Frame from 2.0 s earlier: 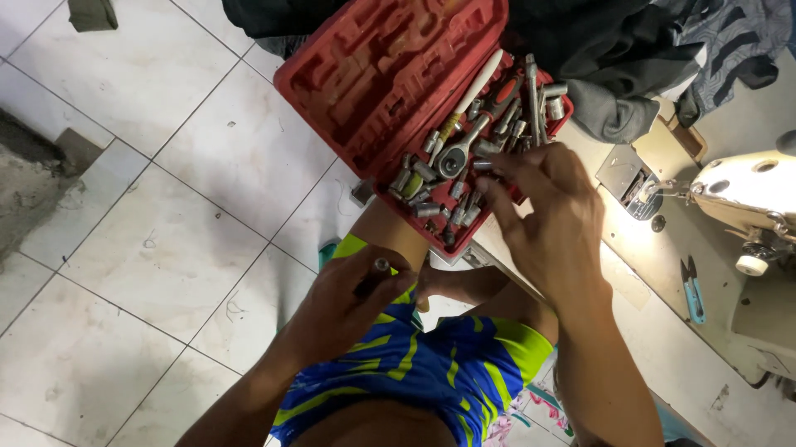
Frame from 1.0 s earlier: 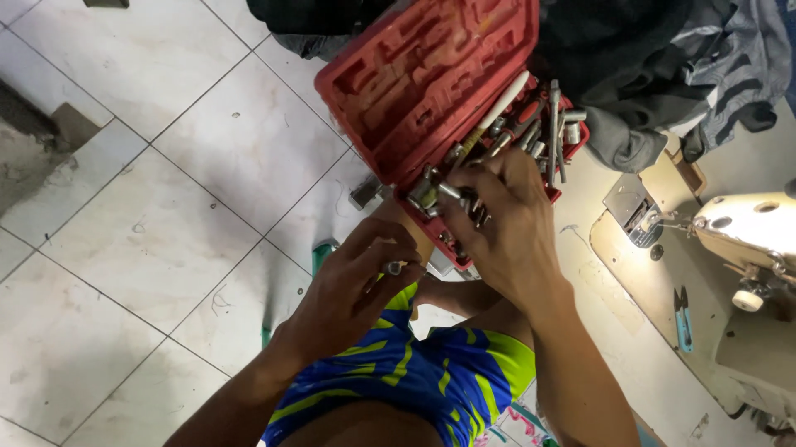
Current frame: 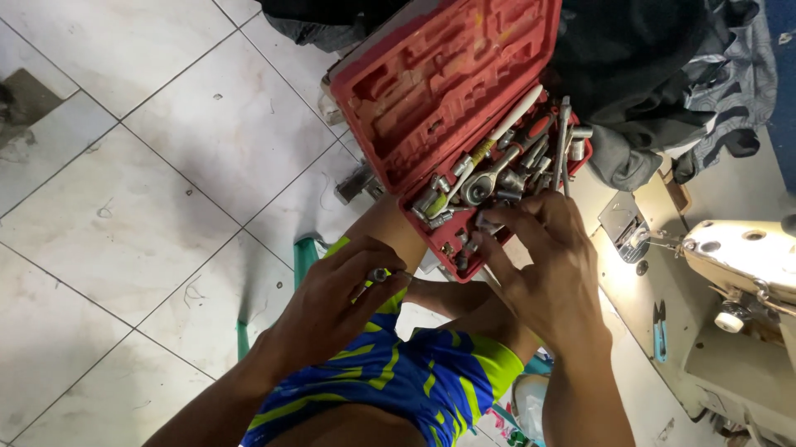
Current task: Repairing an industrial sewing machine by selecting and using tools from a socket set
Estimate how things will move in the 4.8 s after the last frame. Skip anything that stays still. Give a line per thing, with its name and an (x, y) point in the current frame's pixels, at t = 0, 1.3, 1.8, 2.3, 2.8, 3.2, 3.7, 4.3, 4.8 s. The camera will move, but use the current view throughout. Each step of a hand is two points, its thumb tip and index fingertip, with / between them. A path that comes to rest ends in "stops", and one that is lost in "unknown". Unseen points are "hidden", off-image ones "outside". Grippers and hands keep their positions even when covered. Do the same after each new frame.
small socket driver tool: (376, 278) (368, 263) (367, 259) (370, 261) (377, 263) (420, 291) (421, 292) (403, 297) (403, 296)
left hand: (401, 280)/(404, 271) (396, 267)/(399, 261) (393, 264)/(396, 260) (394, 263)/(401, 257) (398, 266)/(410, 260) (440, 301)/(428, 312) (448, 306)/(440, 296) (430, 310)/(417, 308) (438, 308)/(427, 306)
right hand: (479, 236)/(486, 214) (438, 221)/(441, 189) (481, 224)/(482, 207) (553, 212)/(554, 227) (549, 227)/(556, 209) (516, 244)/(516, 217) (513, 245)/(523, 220) (511, 257)/(512, 227) (573, 240)/(582, 208)

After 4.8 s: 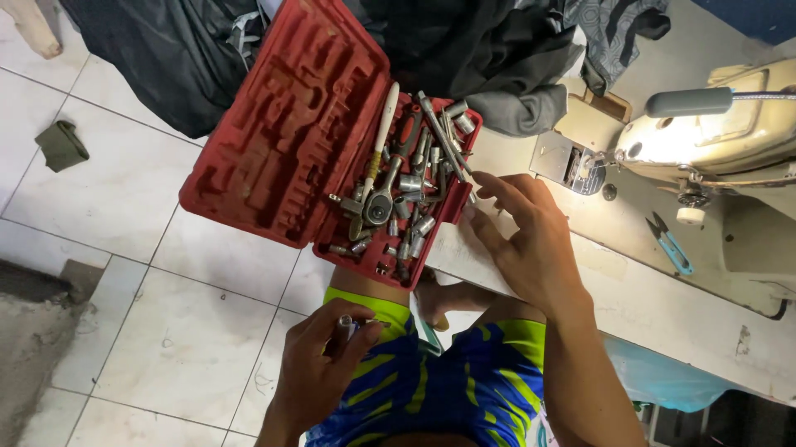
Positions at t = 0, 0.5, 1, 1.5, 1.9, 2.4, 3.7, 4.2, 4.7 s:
small socket driver tool: (343, 328) (387, 325) (377, 330) (372, 327) (371, 323) (370, 320) (372, 315) (380, 314) (386, 313)
large chrome socket: (409, 183) (409, 183) (403, 177) (392, 169) (383, 162) stops
left hand: (378, 326)/(373, 327) (409, 331)/(402, 329) (401, 332)/(393, 333) (396, 330)/(389, 330) (395, 325)/(391, 319) (394, 317)/(394, 315) (390, 316)/(390, 310) (398, 317)/(400, 308) (404, 316)/(401, 315)
right hand: (472, 211)/(471, 178) (442, 214)/(442, 186) (410, 183)/(409, 170) (371, 163)/(366, 150) (408, 181)/(404, 171) (411, 244)/(422, 210) (421, 210)/(410, 201) (416, 241)/(413, 219) (424, 230)/(417, 206)

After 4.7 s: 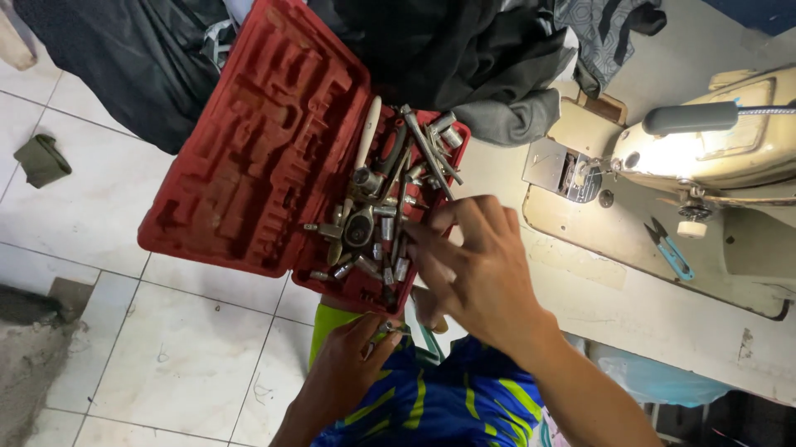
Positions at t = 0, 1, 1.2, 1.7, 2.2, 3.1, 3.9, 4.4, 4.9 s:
small socket driver tool: (379, 334) (389, 328) (387, 329) (389, 332) (388, 334) (388, 335) (396, 345) (394, 343) (388, 345)
long chrome extension bar: (427, 151) (424, 143) (429, 147) (431, 203) (385, 215) (369, 232) stops
thin steel rod: hidden hidden hidden hidden hidden (405, 206) (435, 226) (354, 225) (337, 212)
left hand: (398, 337)/(395, 335) (407, 332)/(406, 325) (404, 334)/(400, 328) (402, 337)/(397, 334) (402, 339)/(393, 339) (402, 341)/(398, 334) (413, 351)/(412, 342) (409, 348)/(411, 338) (408, 346)/(402, 348)
right hand: (413, 255)/(404, 228) (432, 168)/(449, 170) (442, 163)/(447, 163) (427, 204)/(424, 203) (390, 226)/(388, 232) (429, 228)/(414, 241) (477, 239)/(444, 272) (383, 273)/(370, 278) (349, 262)/(363, 241)

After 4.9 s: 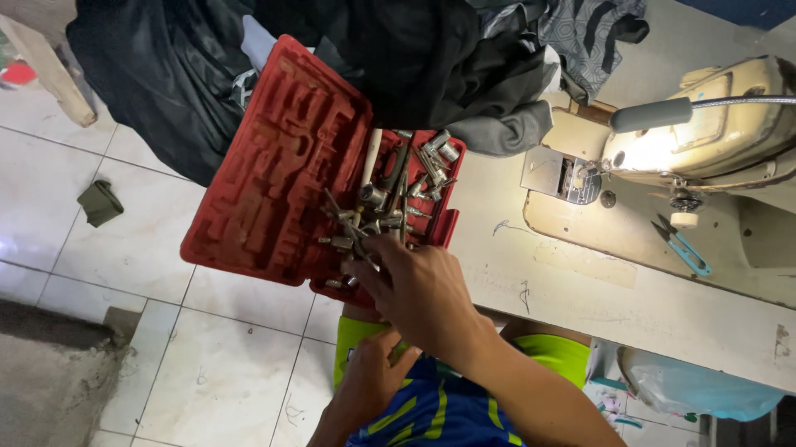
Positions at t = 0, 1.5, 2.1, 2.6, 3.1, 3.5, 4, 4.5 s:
small socket driver tool: (400, 349) (422, 328) hidden hidden hidden hidden hidden (423, 340)
left hand: (419, 349)/(415, 351) (444, 335)/(439, 334) (440, 317)/(447, 320) (438, 314)/(446, 317) (442, 309)/(451, 322) (441, 306)/(449, 314) (434, 314)/(432, 334) (458, 348)/(459, 350)
right hand: (355, 266)/(368, 247) (459, 153)/(460, 172) (479, 143)/(448, 154) (452, 185)/(451, 186) (454, 171)/(453, 176) (461, 154)/(457, 158) (446, 168)/(443, 166) (524, 278)/(516, 275)

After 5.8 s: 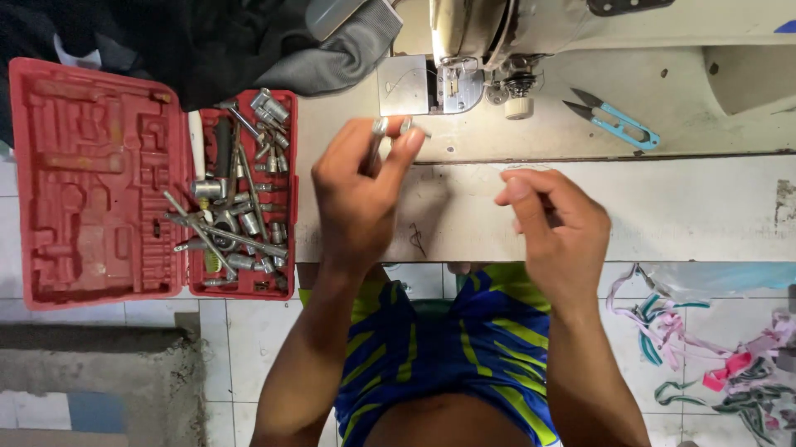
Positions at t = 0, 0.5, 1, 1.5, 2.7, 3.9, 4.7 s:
small socket driver tool: (376, 140) (418, 84) (422, 85) (443, 83) (445, 83) (439, 81) (427, 78)
left hand: (414, 135)/(406, 128) (438, 83)/(428, 99) (441, 81)/(446, 91) (446, 82)/(452, 83) (456, 84)/(457, 83) (448, 81)/(443, 90) (429, 82)/(435, 75)

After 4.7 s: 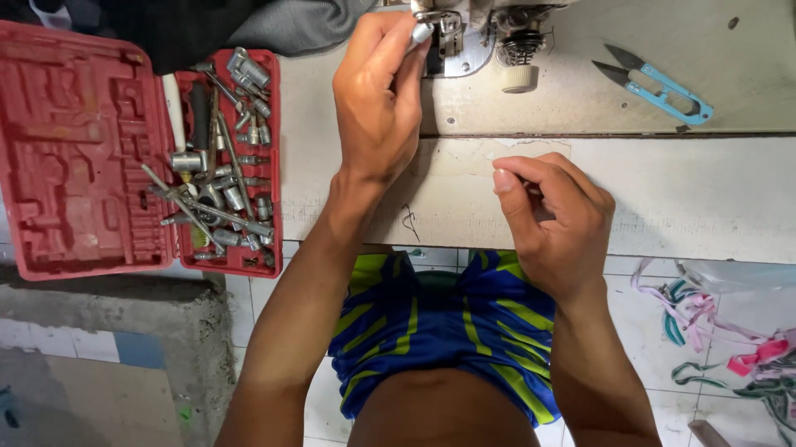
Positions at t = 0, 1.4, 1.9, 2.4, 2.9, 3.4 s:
small socket driver tool: (417, 36) (426, 41) (431, 42) (435, 42) (445, 42) (442, 43)
left hand: (418, 41)/(426, 32) (427, 45)/(432, 20) (428, 47)/(433, 20) (430, 46)/(432, 32) (426, 49)/(444, 28) (428, 48)/(442, 16)

